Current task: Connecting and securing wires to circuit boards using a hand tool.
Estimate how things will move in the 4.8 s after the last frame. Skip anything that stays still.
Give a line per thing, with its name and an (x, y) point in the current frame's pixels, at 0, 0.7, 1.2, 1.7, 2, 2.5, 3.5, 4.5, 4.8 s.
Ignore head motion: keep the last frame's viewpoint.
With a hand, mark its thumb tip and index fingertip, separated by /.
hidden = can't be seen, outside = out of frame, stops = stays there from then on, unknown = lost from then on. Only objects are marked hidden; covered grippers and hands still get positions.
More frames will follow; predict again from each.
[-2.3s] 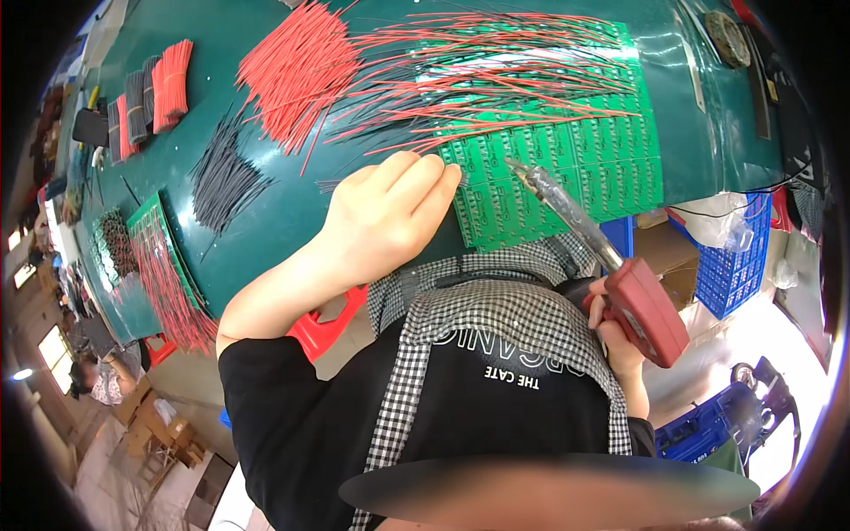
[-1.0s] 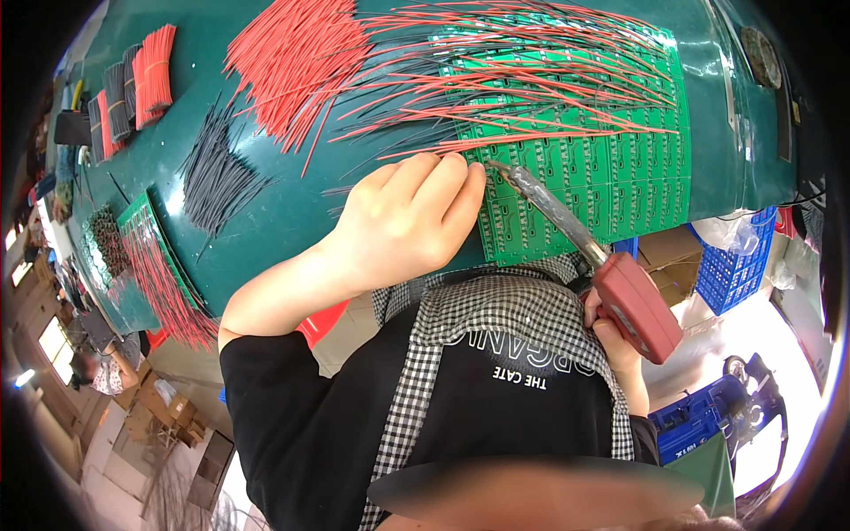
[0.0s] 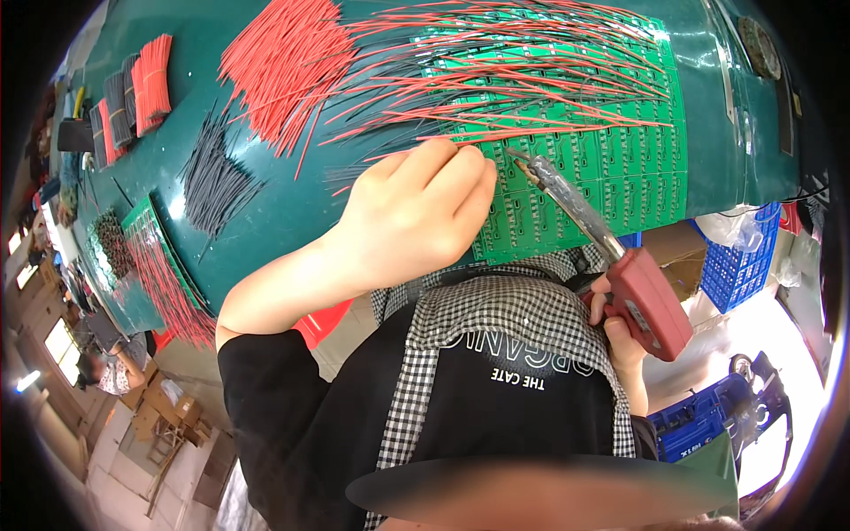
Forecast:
small bunch of black wires: (398, 171) (401, 174) (403, 169) (423, 166) (423, 166) (424, 167) (445, 164) (465, 162) (468, 162)
left hand: (452, 199)/(477, 165) (452, 195)/(481, 164) (453, 195)/(483, 163) (469, 189)/(503, 158) (471, 191)/(505, 160) (471, 191)/(505, 161) (491, 188)/(526, 157) (511, 186)/(544, 155) (512, 182)/(541, 150)
right hand: (596, 324)/(608, 283) (576, 316)/(592, 279) (585, 319)/(611, 261) (584, 311)/(595, 287) (588, 314)/(603, 285) (582, 311)/(598, 279) (591, 311)/(604, 284) (597, 311)/(618, 279) (595, 311)/(611, 281)

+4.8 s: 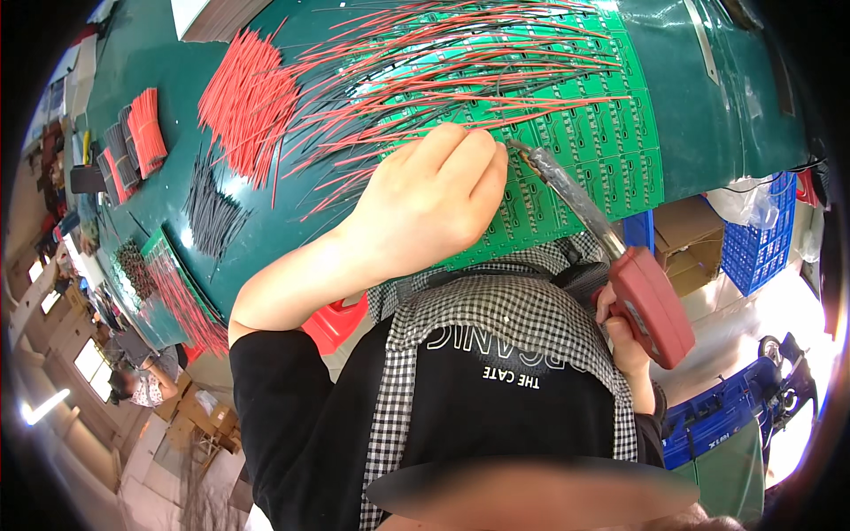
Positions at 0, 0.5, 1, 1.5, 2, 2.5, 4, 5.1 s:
red soldering gun: (631, 272) (649, 275) (657, 275) (660, 276) (641, 272) (636, 270) (648, 275) (654, 275)
left hand: (468, 185)/(491, 150) (466, 181)/(492, 148) (450, 172)/(477, 148) (483, 161)/(485, 149) (492, 176)/(522, 142) (490, 178)/(520, 144) (513, 170)/(540, 137) (532, 158)/(570, 131)
right hand: (590, 307)/(605, 275) (602, 319)/(630, 252) (619, 327)/(635, 254) (625, 329)/(643, 251) (602, 301)/(610, 279) (597, 307)/(612, 278) (606, 315)/(644, 264) (616, 303)/(637, 271)

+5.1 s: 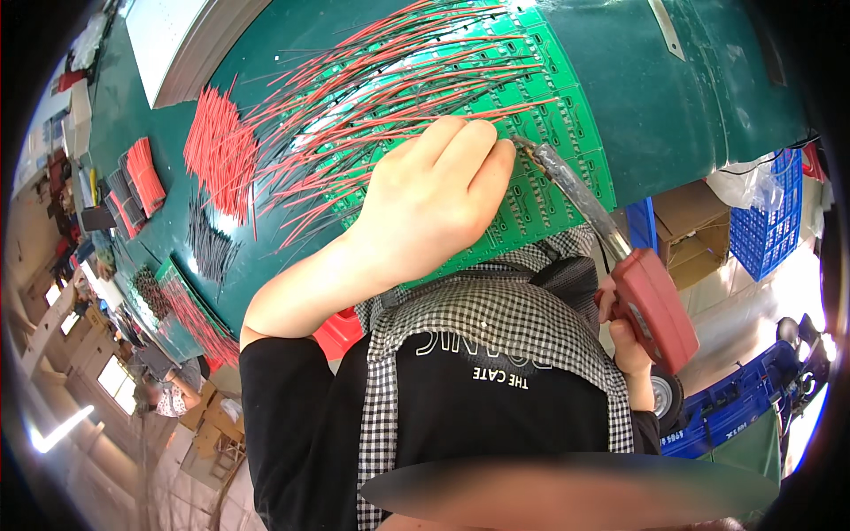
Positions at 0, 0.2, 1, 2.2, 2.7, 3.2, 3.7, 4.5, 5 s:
red soldering gun: (635, 275) (643, 276) (655, 271) (669, 265) (653, 257) (672, 256) (699, 260) (697, 260) (685, 270)
single black wire: hidden hidden hidden hidden hidden hidden hidden (231, 172) (484, 137)
left hand: (473, 174)/(506, 142) (474, 174)/(505, 142) (499, 157)/(525, 128) (503, 169)/(527, 137) (511, 139)/(540, 105) (520, 137)/(537, 107) (506, 142)/(518, 106) (180, 194)/(179, 192) (539, 131)/(545, 119)
right hand: (595, 305)/(615, 272) (600, 320)/(621, 270) (623, 321)/(637, 258) (640, 323)/(651, 242) (610, 287)/(626, 258) (645, 315)/(652, 234) (671, 303)/(687, 250) (665, 295)/(678, 252) (652, 318)/(670, 253)

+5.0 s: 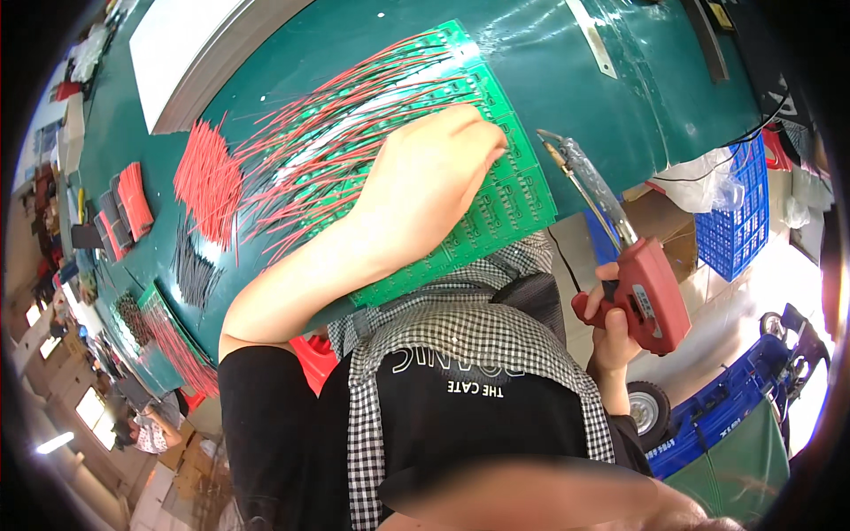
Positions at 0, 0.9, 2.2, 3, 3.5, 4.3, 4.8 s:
red soldering gun: (639, 267) (612, 270) (644, 274) (641, 278) (641, 268) (588, 189) (460, 282)
single black wire: (445, 166) (444, 166) (469, 149) (469, 149) hidden hidden hidden
small bunch of red wires: hidden hidden (216, 151) (213, 148) (125, 224) (371, 322) (390, 340)
left hand: (490, 155)/(494, 144) (484, 155)/(482, 148) (216, 158)/(197, 156) (204, 149)/(208, 140) (127, 209)/(128, 196) (370, 329)/(391, 316) (419, 319)/(441, 315)
right hand: (612, 315)/(624, 255) (578, 308)/(585, 277) (617, 311)/(628, 267) (611, 315)/(626, 271) (610, 310)/(628, 265) (552, 228)/(582, 174) (489, 289)/(474, 261)

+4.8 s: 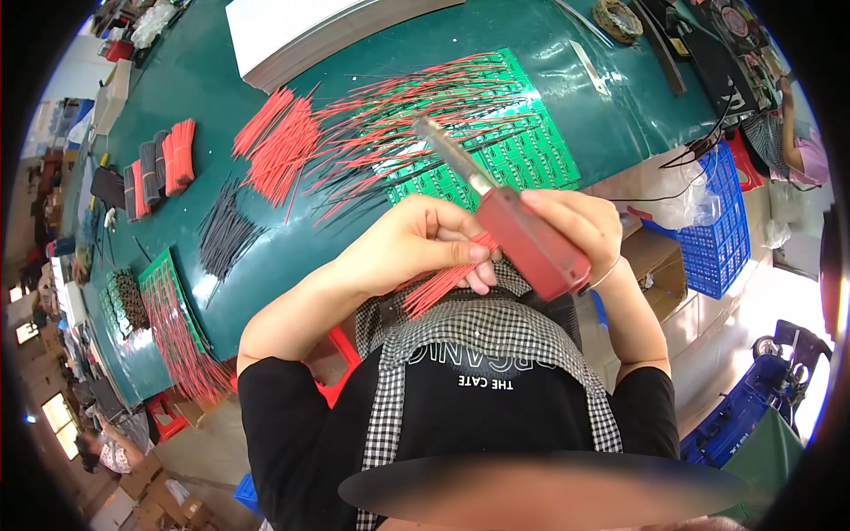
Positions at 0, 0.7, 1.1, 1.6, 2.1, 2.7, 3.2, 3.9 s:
red soldering gun: (511, 223) (538, 181) (528, 194) (593, 187) (601, 210) (571, 274) (568, 272) (554, 275)
small bunch of red wires: (449, 276) (457, 253) (462, 275) (275, 127) (248, 125) (362, 227) (364, 227) (357, 230)
left hand: (480, 250)/(496, 254) (492, 235)/(503, 238) (508, 247)/(511, 255) (290, 130)/(287, 125) (260, 130)/(264, 124) (393, 231)/(402, 206) (393, 230)/(403, 204) (389, 227)/(395, 205)
right hand: (532, 238)/(528, 190) (508, 249)/(533, 164) (509, 241)/(525, 174) (560, 234)/(569, 200) (567, 263)/(575, 220) (541, 324)/(547, 291) (543, 321)/(550, 276) (532, 319)/(546, 265)

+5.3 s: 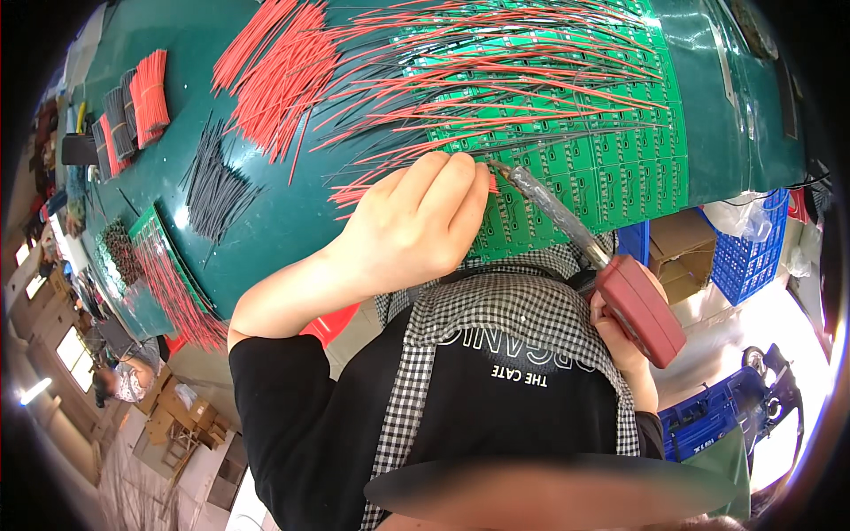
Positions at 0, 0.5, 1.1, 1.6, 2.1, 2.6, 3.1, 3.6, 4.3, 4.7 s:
red soldering gun: (618, 279) (633, 281) (629, 281) (627, 284) (647, 286) (639, 287) (628, 282) (647, 287) (639, 287) (632, 284)
small bunch of red wires: (414, 191) (412, 193) (430, 187) (430, 188) (451, 220) (449, 182) (444, 184) (444, 182) (459, 176) (457, 178)
left hand: (465, 184)/(465, 175) (463, 185)/(468, 171) (481, 179)/(489, 165) (476, 181)/(491, 162) (494, 214)/(518, 186) (505, 172)/(503, 166) (481, 187)/(511, 158) (493, 177)/(504, 163) (502, 174)/(536, 148) (500, 172)/(531, 146)
right hand: (578, 316)/(620, 258) (589, 319)/(608, 277) (590, 322)/(614, 272) (588, 317)/(625, 267) (605, 307)/(616, 285) (598, 315)/(614, 287) (593, 325)/(619, 273) (600, 312)/(620, 281) (602, 323)/(625, 278) (597, 325)/(622, 277)

